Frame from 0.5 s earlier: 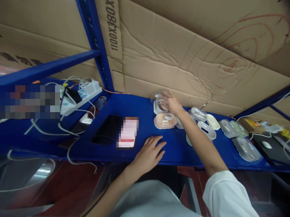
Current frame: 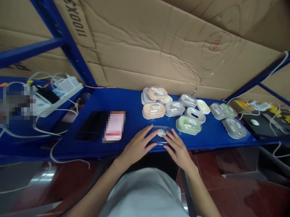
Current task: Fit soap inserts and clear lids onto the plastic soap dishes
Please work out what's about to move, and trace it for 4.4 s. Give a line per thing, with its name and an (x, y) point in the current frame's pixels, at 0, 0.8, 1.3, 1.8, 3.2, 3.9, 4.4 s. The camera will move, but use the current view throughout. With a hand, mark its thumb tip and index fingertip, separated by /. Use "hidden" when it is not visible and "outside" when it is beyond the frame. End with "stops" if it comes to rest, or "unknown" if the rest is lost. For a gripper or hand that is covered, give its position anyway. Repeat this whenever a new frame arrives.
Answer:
clear plastic lid: (161, 135) (156, 132) (154, 128) (144, 125) (141, 124) stops
grey slotted soap insert: (195, 115) (196, 114) (205, 115) (167, 137) (175, 131) (170, 130) (161, 137)
cream soap dish base: (203, 107) (203, 107) (203, 107) (203, 107) (169, 151) (161, 141) (162, 142)
left hand: (154, 143)/(158, 131) (151, 141)/(150, 132) (150, 138)/(151, 129) (143, 136)/(147, 126) (145, 135)/(151, 126) (153, 149)/(156, 139) (148, 145)/(150, 131)
right hand: (166, 148)/(163, 137) (203, 122)/(200, 116) (207, 130)/(206, 122) (177, 148)/(171, 139) (180, 164)/(176, 160) (179, 141)/(175, 136) (167, 151)/(163, 144)

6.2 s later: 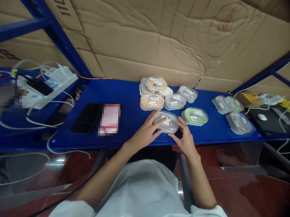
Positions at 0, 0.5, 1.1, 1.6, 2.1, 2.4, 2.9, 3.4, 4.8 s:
clear plastic lid: (166, 121) (165, 122) (163, 123) (163, 124) (158, 126) stops
grey slotted soap insert: (166, 123) (165, 124) (163, 125) (164, 126) (159, 127) stops
left hand: (161, 131)/(167, 120) (161, 131)/(165, 116) (161, 134)/(163, 120) (160, 135)/(162, 119) (156, 137)/(157, 121) (154, 136)/(155, 121) (153, 136)/(153, 121) (154, 137)/(155, 122) (155, 138)/(156, 120)
right hand: (170, 135)/(176, 121) (170, 135)/(177, 120) (170, 135)/(174, 120) (171, 135)/(172, 122) (168, 137)/(166, 125) (165, 138)/(164, 124) (165, 135)/(163, 122) (166, 137)/(166, 126) (168, 137)/(167, 126)

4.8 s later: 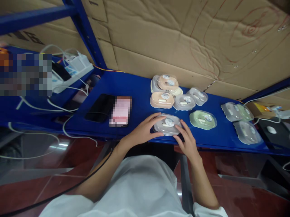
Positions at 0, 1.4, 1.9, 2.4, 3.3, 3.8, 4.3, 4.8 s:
clear plastic lid: (168, 124) (169, 125) (170, 126) (191, 118) (217, 107) stops
grey slotted soap insert: (168, 125) (169, 127) (170, 128) (190, 119) (217, 108) stops
peach soap dish with lid: (162, 100) (162, 100) (162, 100) (165, 106) (182, 108) (179, 105) stops
peach slotted soap insert: (168, 83) (168, 83) (168, 83) (168, 83) (168, 83) (157, 102) (158, 99) (160, 98)
grey soap dish with insert: (155, 86) (155, 86) (155, 86) (155, 86) (158, 88) (148, 103) (146, 99) (146, 95)
clear plastic lid: (169, 81) (169, 81) (169, 81) (169, 81) (169, 81) (160, 99) (164, 89) (157, 83)
left hand: (163, 135)/(166, 118) (163, 135)/(166, 120) (163, 138)/(167, 119) (158, 114)/(162, 102) (160, 101)/(160, 94) (153, 115)/(148, 107) (151, 112)/(150, 98) (152, 108)/(150, 96)

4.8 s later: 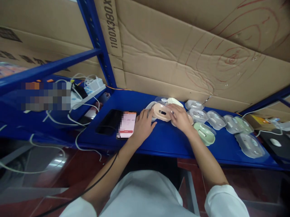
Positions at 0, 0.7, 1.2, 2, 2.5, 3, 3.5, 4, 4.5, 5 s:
peach slotted soap insert: (162, 112) (170, 103) (163, 113) (155, 106) (142, 99) stops
grey soap dish with insert: (150, 110) (155, 116) (160, 131) (159, 136) (159, 135) (159, 133) (159, 135) (159, 133) (157, 133) (153, 121)
clear plastic lid: hidden hidden hidden hidden hidden (162, 106) (160, 133) (160, 132) (157, 132) (154, 119)
left hand: (155, 121)/(154, 110) (155, 125)/(153, 121) (156, 142)/(156, 137) (157, 145)/(156, 141) (157, 146)/(155, 141) (155, 145)/(155, 132) (156, 147)/(153, 122) (158, 145)/(156, 125) (156, 145)/(154, 124) (153, 140)/(156, 128)
right hand: (169, 113)/(165, 107) (172, 110)/(170, 106) (161, 141)/(156, 131) (157, 113)/(153, 110) (153, 108)/(153, 105) (172, 110)/(166, 108) (159, 119)/(156, 118) (161, 124)/(158, 121) (158, 146)/(154, 129) (156, 128)/(155, 117)

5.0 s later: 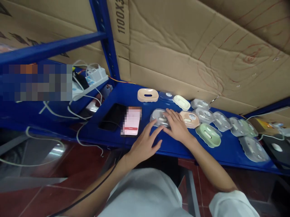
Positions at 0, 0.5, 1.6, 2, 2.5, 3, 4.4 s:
cream soap dish base: (182, 102) (178, 100) (163, 135) (164, 135) (164, 144) (166, 144) hidden
peach slotted soap insert: (148, 95) (148, 95) (145, 95) (166, 100) (166, 136) (166, 137) (166, 140)
grey soap dish with insert: (160, 119) (159, 112) stops
clear plastic lid: (161, 117) (159, 110) stops
clear plastic lid: (167, 96) (167, 96) (167, 96) (167, 96) (167, 96) (167, 96) (169, 139)
left hand: (159, 139)/(164, 126) (159, 140)/(165, 129) (158, 143)/(160, 134) (158, 144)/(157, 121) (159, 149)/(165, 129) (159, 146)/(164, 133) (162, 149)/(162, 125)
right hand: (162, 127)/(162, 115) (177, 104)/(179, 102) (151, 100)/(147, 99) (170, 109)/(166, 107) (166, 149)/(163, 140) (177, 121)/(170, 114) (167, 150)/(163, 138)

